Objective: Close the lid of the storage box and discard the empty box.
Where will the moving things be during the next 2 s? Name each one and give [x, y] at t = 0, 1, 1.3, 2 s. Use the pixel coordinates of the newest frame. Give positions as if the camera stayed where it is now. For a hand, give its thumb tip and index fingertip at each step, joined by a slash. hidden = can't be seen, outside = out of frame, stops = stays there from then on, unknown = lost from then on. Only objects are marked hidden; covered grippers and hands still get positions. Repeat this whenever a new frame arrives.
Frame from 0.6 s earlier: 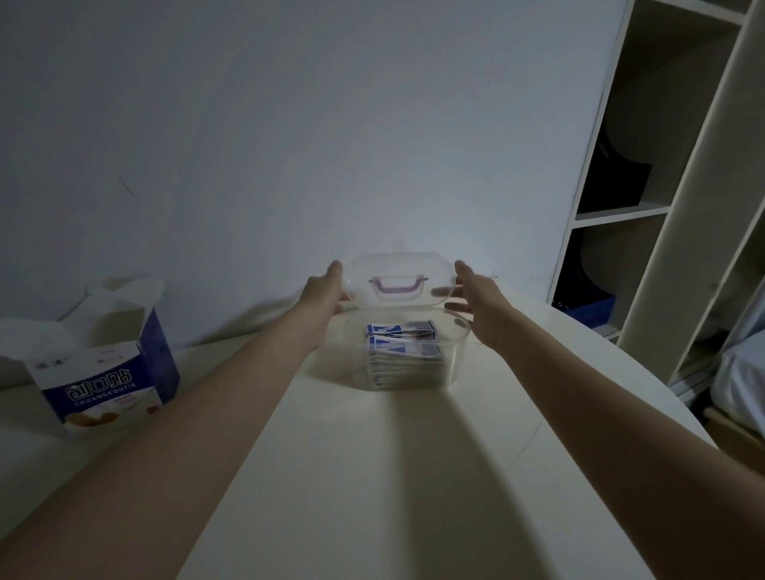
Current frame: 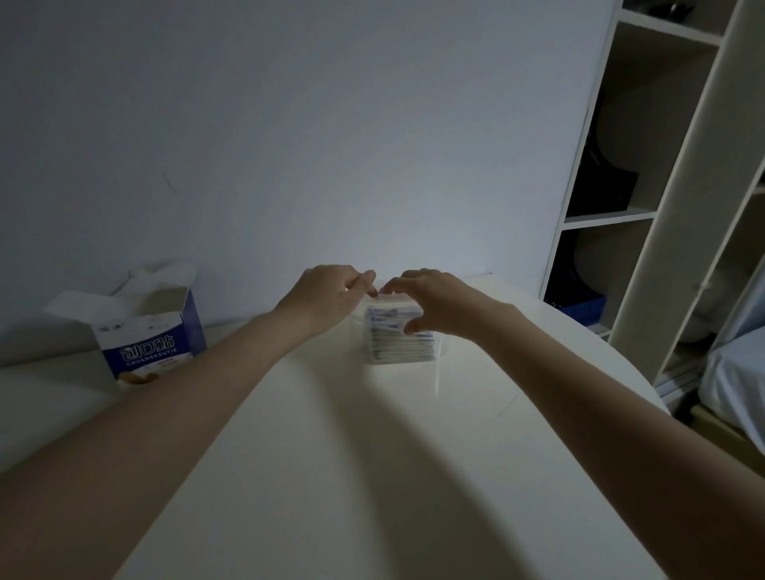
clear plastic lid with purple handle: [392, 300] [319, 274] [319, 274] hidden
clear storage box containing bandages: [400, 336] [307, 300] [307, 300] hidden
blue and white cardboard box: [148, 334] [218, 288] [504, 323] outside
left hand: [369, 267]/[374, 293] [263, 289]/[263, 268] [497, 331]/[507, 318] outside
right hand: [401, 326]/[381, 287] [257, 339]/[260, 243] [500, 337]/[515, 278] outside

